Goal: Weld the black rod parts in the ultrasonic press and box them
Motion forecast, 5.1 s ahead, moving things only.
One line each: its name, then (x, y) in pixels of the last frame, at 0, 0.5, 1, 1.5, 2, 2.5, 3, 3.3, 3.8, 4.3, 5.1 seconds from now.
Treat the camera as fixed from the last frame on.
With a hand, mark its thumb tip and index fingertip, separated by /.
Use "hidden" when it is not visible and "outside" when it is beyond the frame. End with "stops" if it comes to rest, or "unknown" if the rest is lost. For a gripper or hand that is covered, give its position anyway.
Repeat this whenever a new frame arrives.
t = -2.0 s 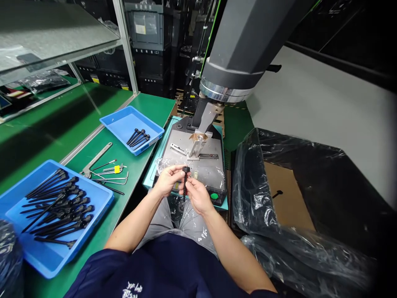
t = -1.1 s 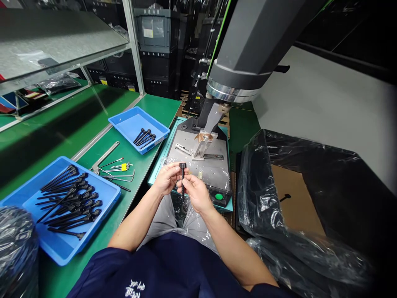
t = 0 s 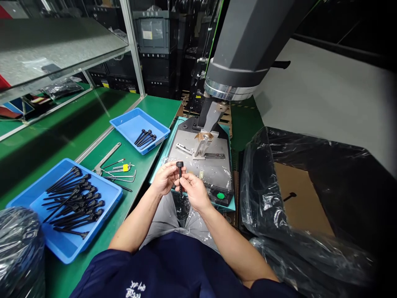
black plastic rod with round head: (180, 175) (191, 170) (204, 143) stops
clear plastic film sheet: (191, 201) (191, 201) (191, 201) (191, 201) (191, 201) (197, 186) (200, 169) (202, 151) (199, 149) (201, 155) (202, 155)
left hand: (177, 166)/(181, 164) (190, 161)/(189, 155) (209, 140)/(208, 136) (207, 135)/(208, 136) (208, 136)/(207, 136) (175, 160)/(175, 155) (177, 146)/(172, 145) (178, 128)/(174, 126) (182, 122)/(182, 113) (203, 143)/(200, 136) (196, 141)/(190, 127)
right hand: (180, 178)/(178, 179) (194, 170)/(190, 173) (222, 160)/(218, 159) (225, 168)/(219, 169) (230, 174)/(226, 175) (223, 169)/(223, 163) (234, 154)/(237, 153) (232, 132)/(234, 134) (218, 128)/(220, 128) (214, 131)/(215, 134) unknown

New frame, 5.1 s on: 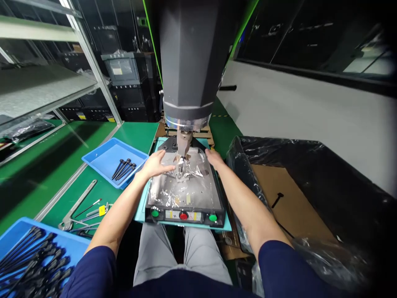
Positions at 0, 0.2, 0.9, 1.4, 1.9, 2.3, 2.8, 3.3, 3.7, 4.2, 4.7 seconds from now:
clear plastic film sheet: (183, 178) (182, 180) (182, 180) (182, 180) (182, 180) (182, 180) (181, 180) (184, 197) (183, 229) (184, 225) (184, 229)
left hand: (173, 167)/(166, 152) (151, 185)/(148, 176) (154, 213)/(146, 205) (155, 213)/(146, 204) (155, 215)/(146, 204) (155, 216)/(147, 204) (153, 199)/(150, 196) (146, 217)/(144, 219) (153, 232)/(149, 235) (150, 231)/(146, 231) (145, 233)/(145, 228)

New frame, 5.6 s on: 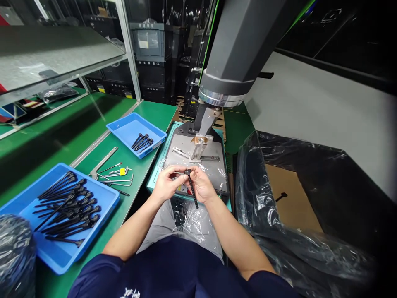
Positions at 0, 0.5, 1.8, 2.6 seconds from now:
black plastic rod with round head: (192, 186) (182, 184) (175, 178) (141, 136)
left hand: (188, 177)/(186, 171) (176, 172)/(175, 166) (169, 167)/(171, 163) (145, 137)/(144, 139)
right hand: (191, 172)/(190, 171) (183, 183)/(177, 186) (172, 181)/(176, 181) (200, 180)/(201, 178)

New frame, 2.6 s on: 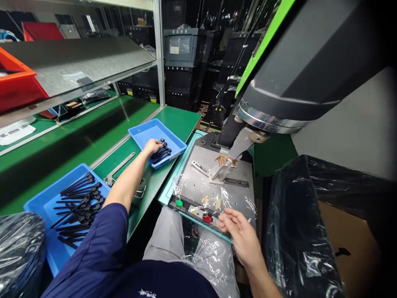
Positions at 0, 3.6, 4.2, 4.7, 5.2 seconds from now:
black plastic rod with round head: hidden hidden hidden (187, 257) (186, 230)
left hand: (163, 146)/(163, 148) outside outside (89, 254)/(99, 236) (179, 213)/(181, 206)

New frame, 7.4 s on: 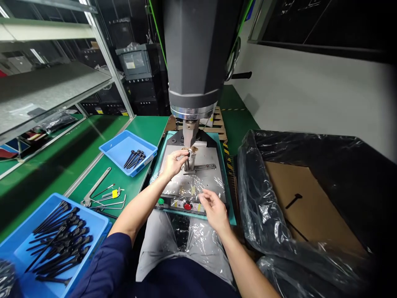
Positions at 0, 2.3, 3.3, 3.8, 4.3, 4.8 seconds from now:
clear plastic film sheet: (192, 207) (175, 193) (199, 222) (193, 215) (195, 220) (185, 186)
left hand: (187, 158)/(188, 154) (169, 188)/(170, 183) (187, 207)/(184, 206) (180, 207)/(173, 202) (184, 189)/(184, 192) (179, 153)/(175, 158)

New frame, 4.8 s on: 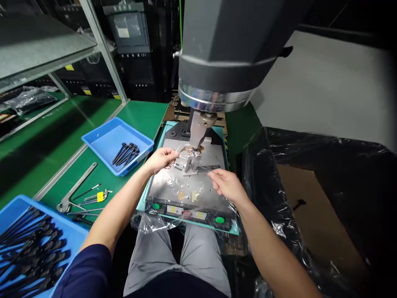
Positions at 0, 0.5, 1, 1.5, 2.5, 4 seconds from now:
clear plastic film sheet: (185, 190) (194, 175) (193, 172) stops
left hand: (183, 154)/(176, 160) (184, 132)/(178, 138) (181, 132)/(176, 135) (157, 129)/(155, 130) (154, 206)/(147, 197) (155, 208)/(147, 196)
right hand: (208, 173)/(209, 179) (207, 143)/(210, 150) (204, 136)/(208, 139) (254, 179)/(252, 173) (222, 222)/(230, 215) (223, 225)/(230, 214)

